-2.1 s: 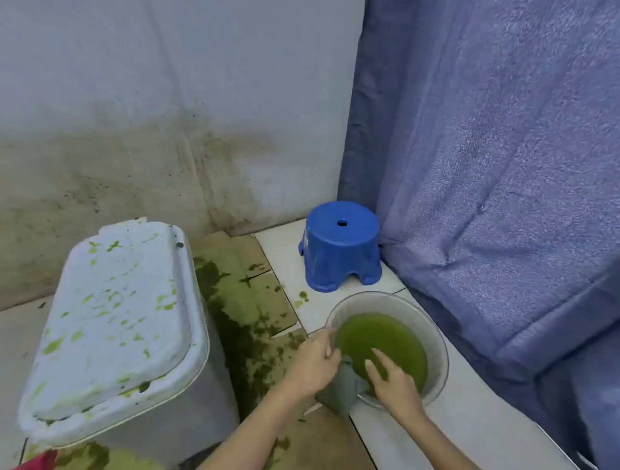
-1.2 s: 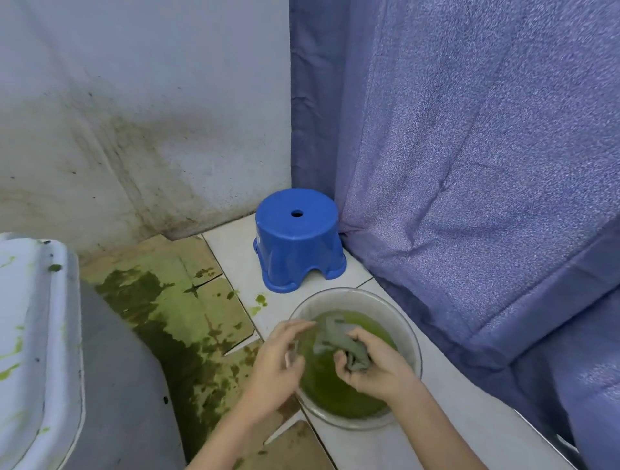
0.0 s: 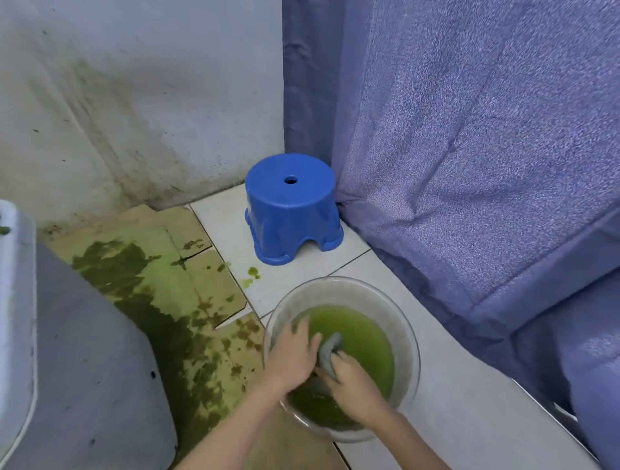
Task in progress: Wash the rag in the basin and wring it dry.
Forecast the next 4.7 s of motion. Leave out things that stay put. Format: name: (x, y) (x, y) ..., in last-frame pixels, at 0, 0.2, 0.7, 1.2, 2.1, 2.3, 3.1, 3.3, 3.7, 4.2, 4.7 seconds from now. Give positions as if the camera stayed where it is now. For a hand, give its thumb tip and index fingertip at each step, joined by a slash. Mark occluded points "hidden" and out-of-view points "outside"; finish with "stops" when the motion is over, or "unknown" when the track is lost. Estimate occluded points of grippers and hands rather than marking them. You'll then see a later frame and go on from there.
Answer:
gray-green rag: (328, 359) (324, 363) (333, 365) (340, 361) (331, 353) (333, 341) (329, 313) (339, 326) (345, 337) (341, 334) (338, 332)
left hand: (317, 331)/(306, 310) (324, 331)/(327, 339) (340, 335)/(345, 344) (318, 333)/(326, 332) (344, 332)/(342, 334) (322, 320)/(324, 317) (334, 320)/(323, 304) (341, 337)/(326, 311) (326, 301)/(346, 310) unknown
right hand: (314, 366)/(315, 371) (318, 378)/(320, 357) (339, 363)/(325, 316) (331, 347)/(336, 337) (348, 341)/(337, 308) (346, 338)/(346, 324) (354, 306)/(332, 315) (345, 322)/(312, 319) (335, 308)/(327, 307) unknown

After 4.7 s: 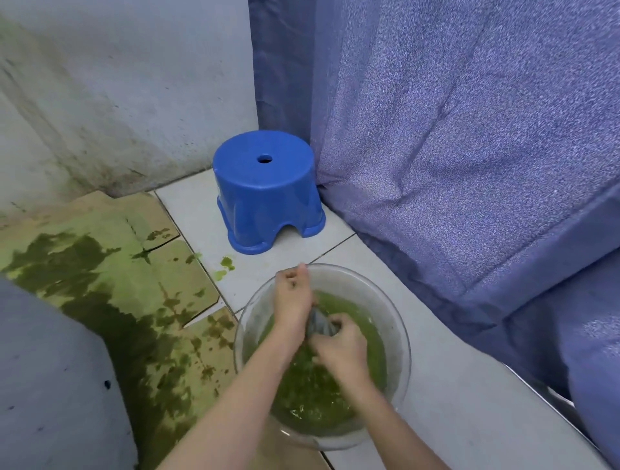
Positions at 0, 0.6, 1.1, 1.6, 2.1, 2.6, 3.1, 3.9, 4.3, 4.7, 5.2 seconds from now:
gray-green rag: (319, 326) (302, 296) (314, 302) (332, 326) (322, 330) (320, 324) (318, 319) (303, 308) (297, 302) (304, 294) (268, 244)
left hand: (305, 262)/(309, 272) (306, 230)/(297, 273) (329, 269)/(328, 294) (274, 280)/(307, 306) (334, 255)/(354, 258) (345, 277)/(358, 279) (305, 236)/(349, 251) (329, 271)/(325, 273) (304, 271)/(309, 286) (270, 233)/(269, 260) (256, 142)/(242, 186)
right hand: (309, 336)/(319, 327) (282, 325)/(297, 314) (310, 331)/(306, 329) (309, 305)/(297, 305) (287, 332)/(304, 316) (306, 338)/(308, 335) unknown

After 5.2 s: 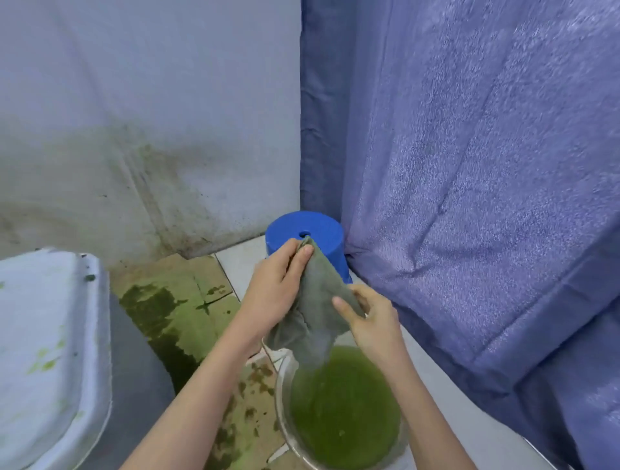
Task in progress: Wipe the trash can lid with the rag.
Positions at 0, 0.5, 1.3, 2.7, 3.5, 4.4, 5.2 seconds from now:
gray-green rag: (312, 305) (217, 301) (97, 307) (2, 389) (60, 408) (16, 339) (74, 286)
left hand: (309, 245)/(299, 270) (114, 241)/(122, 229) (14, 230)/outside outside outside outside outside
right hand: (331, 298)/(333, 297) (260, 233)/(269, 243) (124, 243)/(175, 235) outside/(8, 322) (40, 378)/(69, 340) outside (32, 258)/(51, 248)

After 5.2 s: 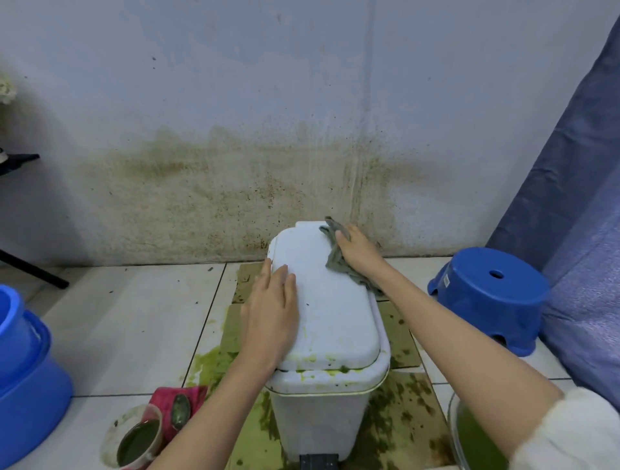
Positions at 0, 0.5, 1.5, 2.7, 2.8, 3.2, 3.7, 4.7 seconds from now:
gray-green rag: (345, 257) (398, 323) (381, 362) (301, 293) (315, 268) (318, 354) (337, 355) (303, 348)
left hand: (289, 273)/(285, 260) (286, 278)/(285, 267) (263, 281)/(274, 276) (252, 271)/(245, 257) (249, 270)/(244, 256) (244, 270)/(258, 264) (251, 269)/(272, 271) (285, 284)/(270, 270)
right hand: (336, 230)/(336, 225) (394, 278)/(378, 274) (391, 322)/(370, 326) (301, 304)/(289, 276) (306, 264)/(303, 245) (321, 373)/(305, 330) (326, 369)/(319, 332) (322, 285)/(330, 265)

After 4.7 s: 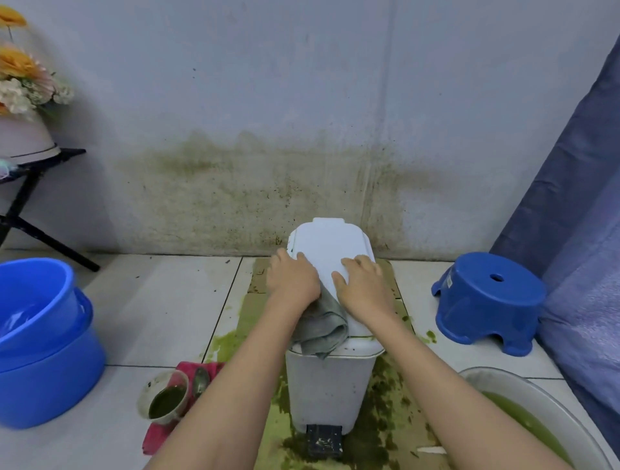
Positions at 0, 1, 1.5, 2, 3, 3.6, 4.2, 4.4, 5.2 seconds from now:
gray-green rag: (319, 322) (308, 307) (304, 253) (309, 320) (340, 348) (295, 347) (294, 308) (297, 287) (303, 226)
left hand: (306, 266)/(293, 255) (313, 261)/(304, 248) (312, 231)/(305, 218) (305, 272)/(294, 258) (387, 360)/(393, 345) (311, 343)/(309, 325) (315, 255)/(302, 236) (309, 295)/(289, 272) (310, 217)/(308, 220)
right hand: (337, 269)/(344, 254) (336, 266)/(339, 249) (347, 263)/(348, 250) (357, 285)/(353, 268) (364, 285)/(357, 267) (369, 284)/(360, 265) (365, 282)/(356, 263) (368, 284)/(359, 263) (341, 268)/(351, 253)

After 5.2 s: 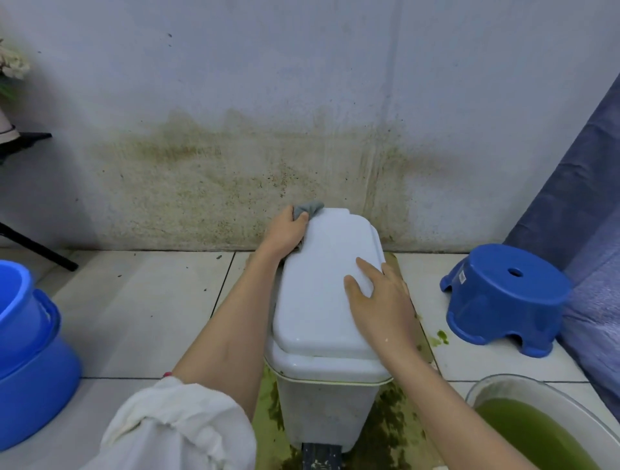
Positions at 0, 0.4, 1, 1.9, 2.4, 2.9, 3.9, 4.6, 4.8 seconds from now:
gray-green rag: (301, 219) (278, 345) (276, 358) (276, 338) (289, 245) (344, 253) (328, 296) (413, 390) (406, 406)
left hand: (309, 208)/(306, 212) (273, 331)/(283, 325) (270, 374)/(282, 352) (269, 341)/(273, 324) (298, 217)/(298, 221) (343, 258)/(345, 248) (267, 244)/(295, 249) (291, 261)/(291, 252) (285, 257)/(292, 252)
right hand: (349, 271)/(360, 252) (355, 275)/(368, 258) (357, 274)/(367, 256) (360, 279)/(361, 257) (360, 277)/(358, 252) (394, 260)/(399, 233) (285, 293)/(335, 261) (401, 359)/(402, 341) (392, 397)/(391, 362)

